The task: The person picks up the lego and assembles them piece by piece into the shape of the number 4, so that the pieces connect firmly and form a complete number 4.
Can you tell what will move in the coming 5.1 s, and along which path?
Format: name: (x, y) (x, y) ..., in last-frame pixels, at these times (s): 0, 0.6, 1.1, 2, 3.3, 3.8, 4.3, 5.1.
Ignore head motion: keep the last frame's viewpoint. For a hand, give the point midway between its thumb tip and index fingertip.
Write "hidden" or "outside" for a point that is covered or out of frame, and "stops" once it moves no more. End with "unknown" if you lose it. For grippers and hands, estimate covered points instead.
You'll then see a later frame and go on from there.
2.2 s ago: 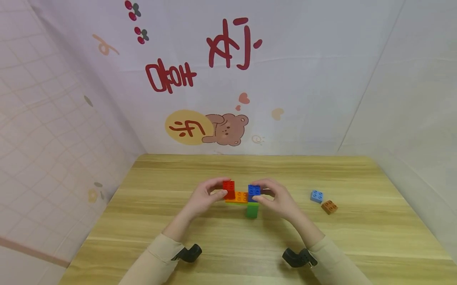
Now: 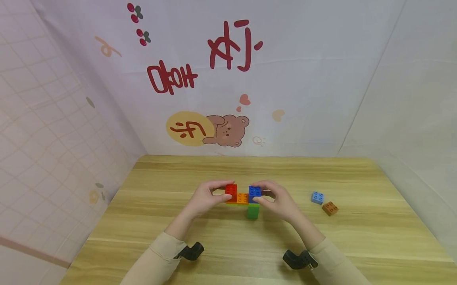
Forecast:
right hand: (254, 194) (254, 193) (254, 193) (254, 193) (254, 193) (254, 193) (254, 193) (266, 195)

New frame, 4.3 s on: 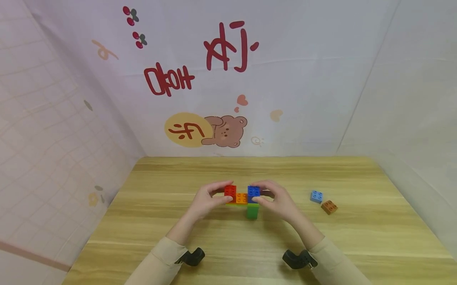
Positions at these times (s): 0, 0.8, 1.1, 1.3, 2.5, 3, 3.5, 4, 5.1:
brown lego brick: (329, 207) (329, 207) (329, 207) (329, 207) (329, 207) (328, 206) (329, 206) (330, 205) (290, 194)
right hand: (252, 193) (265, 195) (283, 196) (293, 197) (332, 203) (331, 205) (331, 207) (333, 206) (293, 195)

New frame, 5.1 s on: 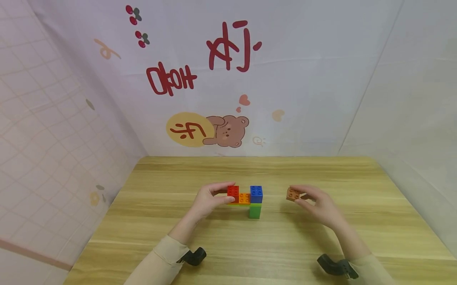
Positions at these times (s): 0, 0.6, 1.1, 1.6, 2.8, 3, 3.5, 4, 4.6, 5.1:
brown lego brick: (293, 195) (279, 189) (267, 185) (259, 187) stops
right hand: (295, 196) (280, 190) (268, 185) (260, 188) stops

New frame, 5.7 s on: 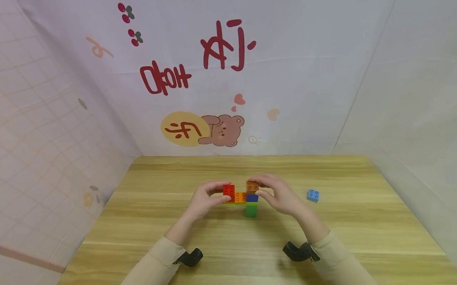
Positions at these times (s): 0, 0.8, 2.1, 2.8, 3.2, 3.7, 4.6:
light blue lego brick: (313, 196) (313, 196) (313, 196) (313, 195) (310, 194) (290, 182) (237, 183)
right hand: (252, 188) (252, 188) (314, 192) (316, 195) (312, 194) (293, 183) (239, 185)

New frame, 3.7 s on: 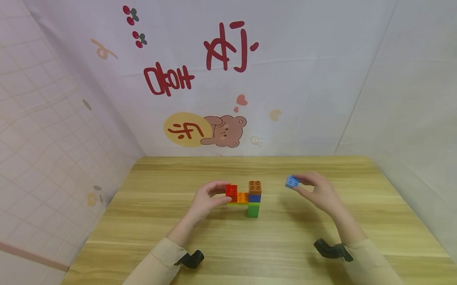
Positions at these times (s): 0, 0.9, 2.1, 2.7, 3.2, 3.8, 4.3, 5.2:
light blue lego brick: (293, 182) (240, 183) (233, 187) (234, 187) (235, 189) (235, 187) (235, 188) (234, 181)
right hand: (295, 183) (242, 185) (232, 189) (233, 189) (234, 189) (256, 187) (259, 199) (260, 196)

